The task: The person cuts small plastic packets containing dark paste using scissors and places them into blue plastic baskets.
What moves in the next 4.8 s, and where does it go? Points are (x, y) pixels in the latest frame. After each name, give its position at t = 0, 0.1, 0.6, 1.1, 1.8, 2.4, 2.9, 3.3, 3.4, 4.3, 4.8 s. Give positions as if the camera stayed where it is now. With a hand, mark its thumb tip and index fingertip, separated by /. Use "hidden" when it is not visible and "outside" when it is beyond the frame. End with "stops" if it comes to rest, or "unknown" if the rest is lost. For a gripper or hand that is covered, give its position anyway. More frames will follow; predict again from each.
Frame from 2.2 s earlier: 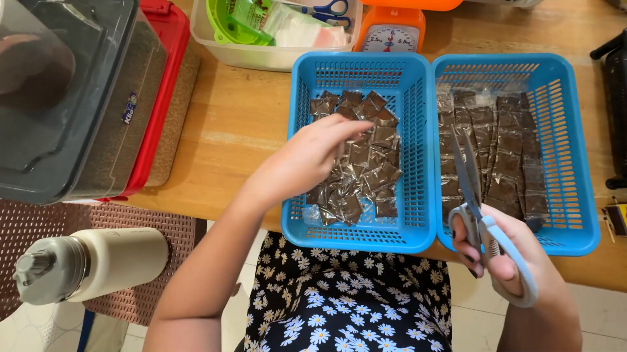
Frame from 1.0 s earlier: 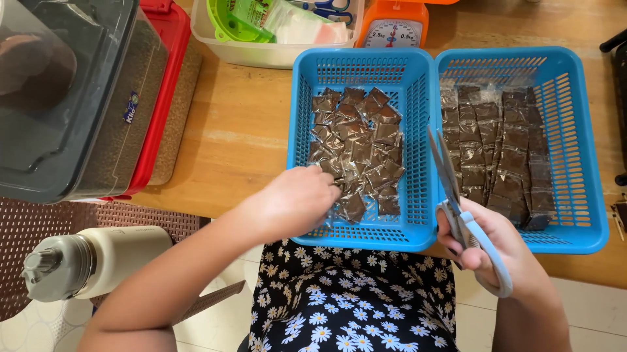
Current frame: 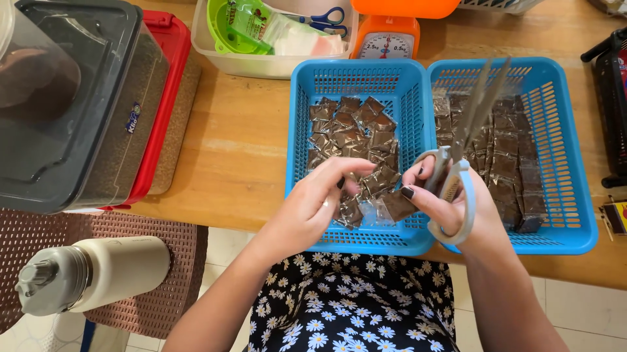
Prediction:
large scissors with light blue and grey handles: (456, 156) (451, 151) (451, 139) (451, 138) (442, 137) (415, 146) (426, 139) (452, 169) (446, 202) (412, 235) (413, 238)
small clear packet of dark paste: (394, 205) (393, 203) (394, 195) (395, 194) (397, 194) (391, 201) (390, 199) (372, 158) (356, 145) (377, 171) (379, 174)
left hand: (327, 185)/(369, 169) (332, 182)/(378, 176) (347, 173)/(367, 173) (349, 174)/(369, 159) (335, 193)/(388, 191) (387, 215)/(396, 204) (380, 210)/(393, 200) (357, 191)/(369, 174) (341, 179)/(356, 157) (357, 207)/(384, 178) (357, 209)/(385, 182)
right hand: (406, 188)/(420, 174) (404, 184)/(417, 171) (405, 175)/(418, 163) (404, 173)/(417, 158) (403, 176)/(415, 162) (395, 185)/(396, 172) (394, 177)/(402, 163) (437, 214)/(436, 197) (454, 255)/(446, 237) (443, 288)/(435, 266) (441, 294)/(433, 267)

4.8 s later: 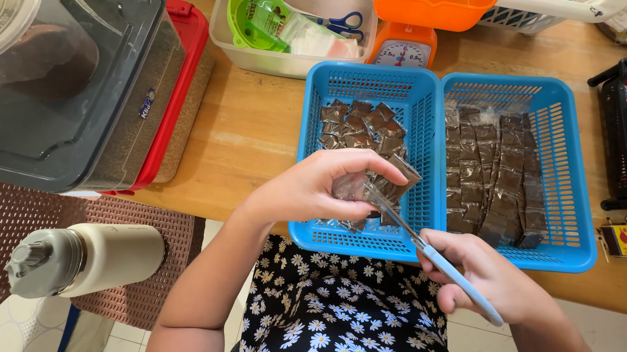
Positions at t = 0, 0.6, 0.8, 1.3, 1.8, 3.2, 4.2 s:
small clear packet of dark paste: (397, 178) (403, 186) (403, 186) (398, 181) (400, 183) (402, 186) (404, 191)
left hand: (371, 211)/(401, 186) (376, 217)/(408, 195) (375, 217)/(410, 194) (368, 213)/(405, 188) (371, 214)/(406, 191) (374, 218)/(408, 195) (380, 223)/(412, 198)

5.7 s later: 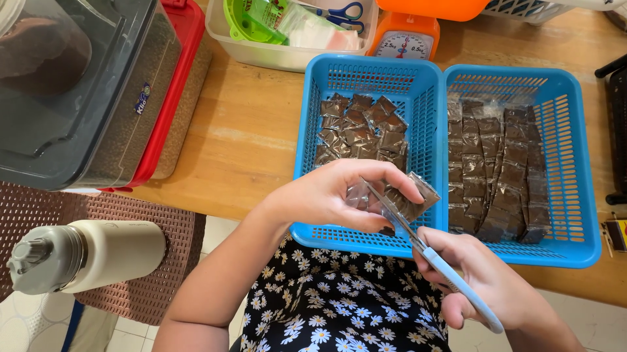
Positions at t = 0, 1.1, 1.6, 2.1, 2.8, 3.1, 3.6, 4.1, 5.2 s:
large scissors with light blue and grey handles: (418, 243) (415, 238) (471, 218) (476, 198) (447, 169) (536, 172) (569, 188) (470, 167) (453, 162)
blue plastic basket of loose packets: (370, 154) (370, 154) (370, 154) (370, 154) (371, 152) (403, 147) (427, 156) (375, 157) (369, 157)
small clear packet of dark paste: (411, 198) (416, 200) (379, 159) hidden hidden hidden hidden hidden hidden
left hand: (390, 224)/(417, 202) (391, 230)/(423, 204) (371, 153)/(389, 141) (351, 134)/(366, 128) (302, 154)/(292, 163) (262, 107)/(305, 129) (339, 140)/(336, 158) (352, 168)/(354, 147) (389, 167)/(396, 151)
right hand: (458, 313)/(432, 276) (452, 300)/(423, 268) (495, 277)/(451, 244) (439, 221)/(475, 218) (433, 189)/(453, 181) (479, 199)/(500, 184) (503, 209)/(526, 197) (437, 186)/(452, 180) (407, 195)/(425, 178)

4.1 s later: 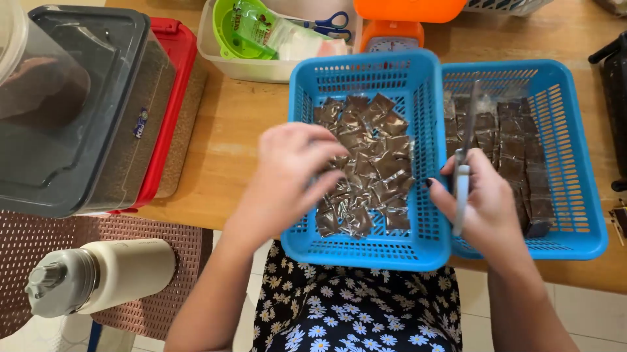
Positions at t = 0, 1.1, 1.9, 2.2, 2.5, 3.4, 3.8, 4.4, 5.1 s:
large scissors with light blue and grey handles: (462, 164) (443, 161) (439, 177) (452, 219) (441, 226) (434, 228) (428, 229) stops
small clear packet of dark paste: hidden (383, 192) (374, 160) (369, 164) (375, 180) (375, 185) (377, 196) (376, 199) (377, 209)
left hand: (343, 174)/(343, 154) (380, 170)/(386, 155) (368, 169)/(383, 146) (359, 181)/(374, 158) (367, 196)/(383, 177) (371, 199)/(387, 180) (377, 207)/(397, 188) (379, 211)/(396, 188) (383, 217)/(402, 195)
right hand: (432, 186)/(446, 179) (401, 197)/(417, 179) (416, 210)/(421, 196) (461, 274)/(464, 252) (446, 275)/(459, 257) (435, 275)/(451, 257) (454, 283)/(450, 258) (456, 287)/(452, 261) (458, 291)/(454, 264)

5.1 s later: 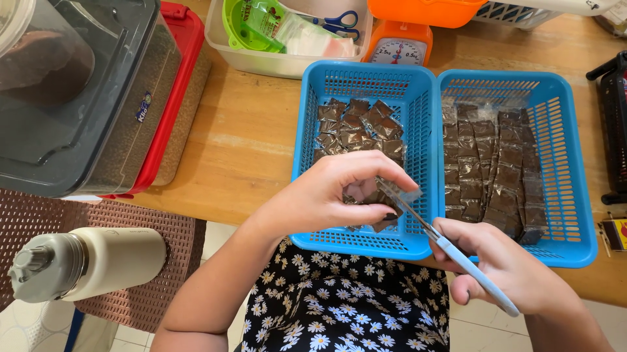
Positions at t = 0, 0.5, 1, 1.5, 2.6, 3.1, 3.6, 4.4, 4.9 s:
large scissors with light blue and grey handles: (432, 232) (432, 234) (431, 239) (429, 239) (416, 227) (446, 217) (467, 210) (467, 213) (457, 215)
left hand: (391, 214)/(412, 193) (392, 220)/(414, 197) (394, 224)/(407, 201) (392, 222)/(404, 214) (392, 213)/(404, 207) (397, 199)/(399, 196) (400, 133)/(371, 136) (345, 136)/(367, 138) (320, 176)/(312, 177)
right hand: (460, 290)/(454, 265) (452, 292)/(457, 266) (436, 309)/(454, 270) (465, 298)/(453, 270) (455, 277)/(427, 258) (482, 266)/(441, 248) (495, 258)/(452, 241) (493, 257)/(450, 239) (476, 259)/(442, 243)

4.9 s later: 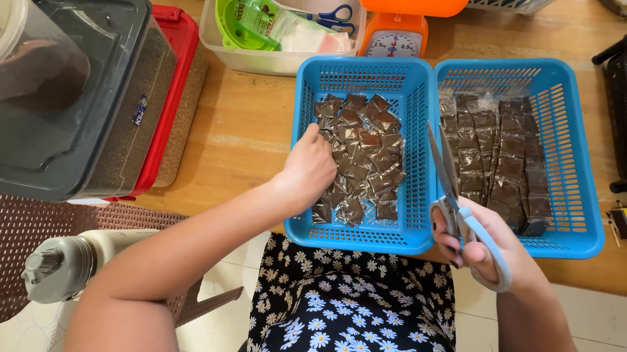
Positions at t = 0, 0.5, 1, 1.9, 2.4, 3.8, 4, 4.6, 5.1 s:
large scissors with light blue and grey handles: (455, 207) (453, 207) (458, 188) (458, 150) (470, 138) (447, 137) (456, 144) (425, 221) (425, 220)
small clear packet of dark paste: hidden hidden (357, 175) (395, 185) (397, 171) (394, 172) (392, 167) (383, 139) (383, 151)
left hand: (320, 173)/(311, 174) (315, 155)/(310, 169) (341, 170)/(340, 170) (360, 181)/(366, 185) (330, 156)/(364, 125) (386, 194)/(394, 185) (377, 189)/(388, 175) (369, 177)/(388, 140) (372, 174)/(388, 148)
right hand: (473, 252)/(442, 236) (472, 252)/(437, 234) (450, 225)/(433, 209) (405, 176)/(420, 165) (412, 161)/(430, 154) (406, 170)/(420, 159) (422, 175)/(431, 168) (444, 269)/(436, 257) (437, 265)/(433, 252)

